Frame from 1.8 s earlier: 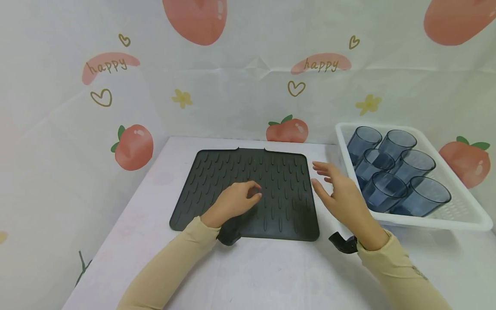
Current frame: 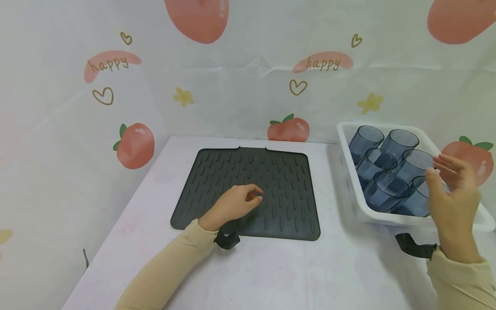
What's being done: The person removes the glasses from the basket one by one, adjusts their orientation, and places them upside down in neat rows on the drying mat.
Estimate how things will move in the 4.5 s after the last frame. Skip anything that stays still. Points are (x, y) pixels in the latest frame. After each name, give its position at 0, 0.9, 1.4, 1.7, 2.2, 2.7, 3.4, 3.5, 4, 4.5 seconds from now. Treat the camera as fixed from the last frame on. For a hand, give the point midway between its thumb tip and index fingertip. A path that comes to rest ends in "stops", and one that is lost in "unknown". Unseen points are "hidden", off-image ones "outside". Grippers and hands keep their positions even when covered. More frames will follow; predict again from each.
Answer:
blue translucent drinking glass: (418, 199) (418, 199) (418, 199) (418, 199) (418, 199) (422, 197) (422, 197) (422, 197) (425, 196) (431, 194)
right hand: (437, 158) (438, 176) (432, 179) (430, 180) (429, 182) (427, 184) (431, 186) (431, 186) (436, 183) (444, 180)

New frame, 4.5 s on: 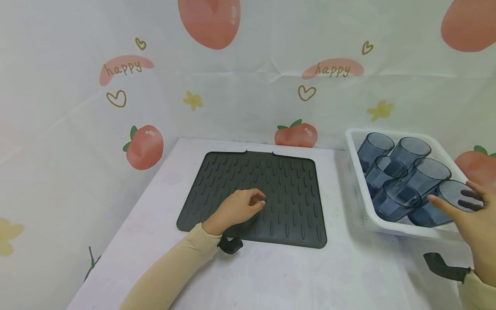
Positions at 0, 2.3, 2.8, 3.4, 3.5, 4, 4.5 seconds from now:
blue translucent drinking glass: (443, 204) (459, 175) (436, 170) (410, 171) (403, 174) (372, 181) (346, 190)
right hand: (457, 190) (480, 156) (465, 160) (433, 165) (425, 167) (389, 175) (359, 184)

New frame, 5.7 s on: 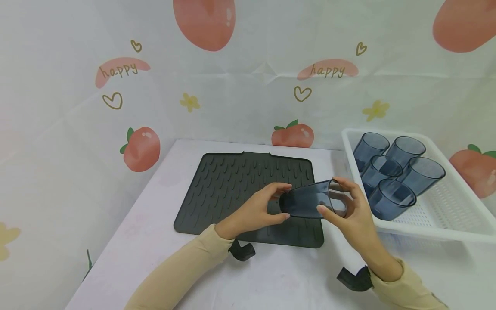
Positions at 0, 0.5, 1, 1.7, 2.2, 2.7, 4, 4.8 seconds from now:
blue translucent drinking glass: (312, 200) (307, 201) (305, 201) (302, 201) (300, 199) (296, 200) (278, 193) (255, 179)
left hand: (288, 202) (291, 205) (291, 205) (287, 205) (279, 198) (277, 191) (266, 177) (248, 162)
right hand: (324, 193) (320, 194) (320, 194) (320, 196) (316, 201) (308, 206) (314, 216) (313, 220)

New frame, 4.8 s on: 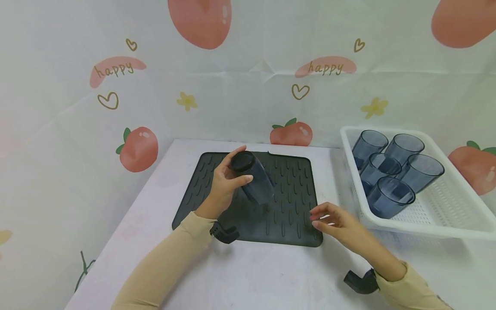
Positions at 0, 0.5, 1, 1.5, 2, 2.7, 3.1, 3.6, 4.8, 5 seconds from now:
blue translucent drinking glass: (253, 178) (242, 166) (228, 155) (219, 151) stops
left hand: (246, 161) (235, 151) (223, 140) (215, 137) stops
right hand: (311, 220) (312, 221) (312, 221) (311, 222) (311, 221) (312, 221) (311, 220) (309, 222) (338, 200) (350, 194)

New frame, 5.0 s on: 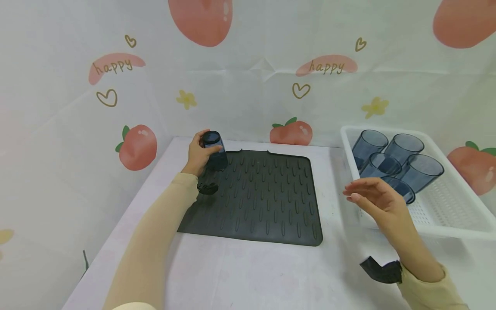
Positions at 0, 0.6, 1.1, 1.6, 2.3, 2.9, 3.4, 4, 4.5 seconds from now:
blue translucent drinking glass: (401, 191) (401, 191) (401, 191) (401, 191) (401, 191) (401, 191) (386, 200) stops
right hand: (351, 193) (380, 179) (392, 174) (399, 172) (394, 176) (390, 180) (387, 183) (385, 187) (384, 188)

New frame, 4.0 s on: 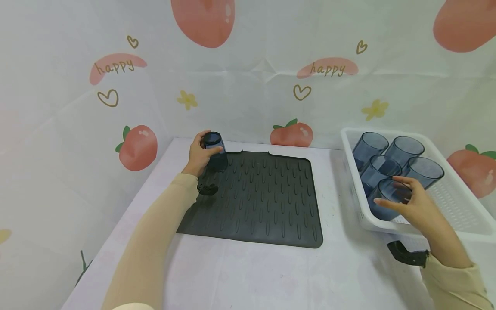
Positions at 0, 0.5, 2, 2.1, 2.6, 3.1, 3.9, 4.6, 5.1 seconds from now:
blue translucent drinking glass: (390, 200) (389, 200) (394, 192) (396, 191) (401, 183) (406, 174) (397, 167) (370, 174) (357, 182)
right hand: (386, 188) (385, 189) (393, 178) (395, 177) (404, 170) (415, 166) (406, 161) (377, 169) (359, 175)

